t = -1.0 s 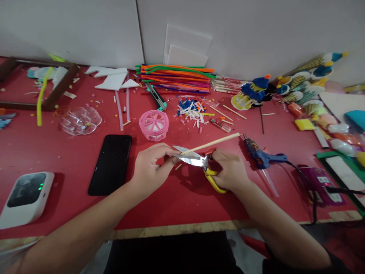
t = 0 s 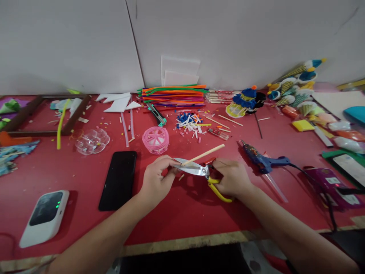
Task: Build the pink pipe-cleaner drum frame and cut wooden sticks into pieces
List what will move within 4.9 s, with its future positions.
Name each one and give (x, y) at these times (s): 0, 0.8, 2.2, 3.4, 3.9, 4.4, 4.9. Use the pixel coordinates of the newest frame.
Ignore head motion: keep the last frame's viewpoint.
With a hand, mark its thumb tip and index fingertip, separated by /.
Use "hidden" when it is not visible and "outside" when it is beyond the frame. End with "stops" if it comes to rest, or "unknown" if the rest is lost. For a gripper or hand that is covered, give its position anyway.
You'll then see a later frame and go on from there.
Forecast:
scissors with red and yellow handles: (206, 172) (216, 169) (220, 167) stops
long wooden stick: (200, 157) (181, 137) (184, 161) (187, 166) (185, 167) stops
left hand: (174, 168)/(181, 170) (169, 161)/(170, 161) (179, 166)/(182, 163) (174, 176)/(180, 176) (172, 179)/(177, 177) stops
right hand: (210, 176)/(215, 178) (214, 175)/(228, 177) (191, 167)/(188, 166) (195, 173)/(187, 176) (193, 175)/(187, 178) (190, 176)/(185, 179) (187, 175)/(183, 179)

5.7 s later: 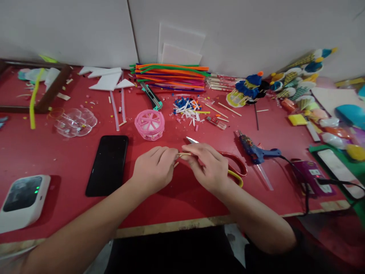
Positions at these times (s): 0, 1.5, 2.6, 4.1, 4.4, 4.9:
long wooden stick: (180, 155) (180, 161) (163, 143) (180, 156) (180, 158) (171, 146)
left hand: (171, 156)/(174, 157) (177, 166)/(178, 173) (162, 146)/(167, 145) (181, 161)/(179, 161) (179, 159)/(184, 161) (170, 150)/(174, 147)
right hand: (187, 157)/(179, 151) (189, 161)/(190, 164) (189, 151)/(178, 147) (187, 158)/(182, 156) (191, 157)/(185, 157) (221, 150)/(223, 155)

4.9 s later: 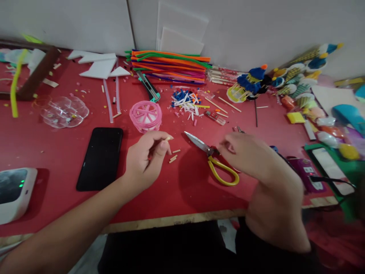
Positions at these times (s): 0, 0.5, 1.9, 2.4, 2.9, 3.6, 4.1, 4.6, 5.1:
scissors with red and yellow handles: (210, 152) (208, 154) (194, 155) (194, 155) (194, 155) (196, 159) stops
long wooden stick: (167, 140) (160, 140) (164, 149) (165, 149) (165, 148) (167, 152) stops
left hand: (166, 145)/(170, 142) (160, 140)/(171, 142) (175, 158)/(170, 160) (174, 157)/(168, 166) (175, 157)/(164, 167) (178, 160)/(165, 171) (179, 161)/(166, 168) (181, 166)/(167, 167) (180, 164)/(167, 167)
right hand: (219, 146)/(221, 152) (217, 163)/(221, 159) (190, 166)/(200, 157) (190, 165)/(200, 155) (192, 164)/(203, 157) (193, 165)/(207, 164) (189, 166)/(202, 161) (185, 170)/(202, 164) (186, 170)/(201, 162)

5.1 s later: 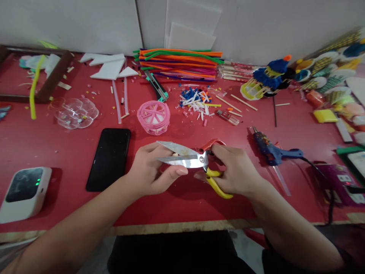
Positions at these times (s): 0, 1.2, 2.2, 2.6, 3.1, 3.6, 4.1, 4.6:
scissors with red and yellow handles: (204, 161) (203, 156) (204, 161) (212, 147) (216, 137) (210, 141) stops
long wooden stick: (174, 155) hidden hidden (174, 145) (164, 140) (165, 146) (164, 150) (163, 152)
left hand: (191, 169)/(176, 171) (185, 157)/(177, 162) (187, 165)/(179, 169) (178, 149)/(188, 152) (169, 134)/(172, 134) (167, 132)/(164, 125) (165, 131)/(160, 125) (167, 129)/(164, 125)
right hand: (196, 173)/(212, 165) (197, 168)/(211, 162) (202, 167)/(218, 170) (199, 156)/(218, 160) (207, 145)/(223, 152) (215, 146)/(216, 149) (184, 162)/(185, 164) (178, 163)/(170, 154)

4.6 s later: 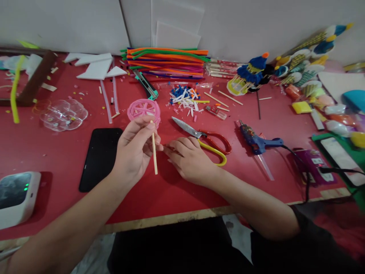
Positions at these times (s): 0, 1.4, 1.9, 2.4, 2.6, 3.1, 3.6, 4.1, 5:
long wooden stick: (154, 148) (181, 171) (179, 175) (178, 174) (178, 174) (179, 175) (182, 140) (199, 146) (204, 146)
short wooden stick piece: (165, 148) (180, 149) (178, 150) (180, 149) (179, 150) (180, 150) hidden hidden hidden
left hand: (156, 125)/(153, 122) (185, 157)/(181, 143) (185, 156)/(179, 142) (184, 155)/(179, 144) (185, 155)/(178, 145) (185, 156)/(181, 145) (170, 135)/(164, 135) (184, 154)/(176, 149) (192, 164)/(187, 158)
right hand: (170, 159)/(162, 151) (186, 156)/(178, 144) (184, 162)/(176, 147) (181, 161)/(177, 148) (182, 161)/(175, 151) (180, 163)/(178, 149) (179, 183)/(175, 183) (183, 151)/(186, 146) (192, 157)/(194, 153)

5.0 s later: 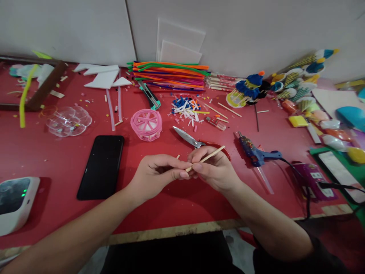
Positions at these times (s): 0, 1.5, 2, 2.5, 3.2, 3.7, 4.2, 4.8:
long wooden stick: (205, 158) (190, 151) (183, 147) (188, 146) (184, 147) (185, 146) (180, 146) (170, 135)
left hand: (192, 176)/(188, 169) (192, 175)/(188, 163) (190, 172)/(187, 167) (189, 165)/(190, 162) (189, 175)/(176, 164) (189, 174)/(177, 162) (188, 170)/(168, 166) (180, 156)/(157, 152)
right hand: (193, 169)/(195, 164) (187, 170)/(195, 139) (185, 173)/(177, 165) (189, 169)/(180, 162) (185, 171)/(177, 168) (185, 171)/(178, 168) (183, 173)/(175, 164) (192, 159)/(198, 143)

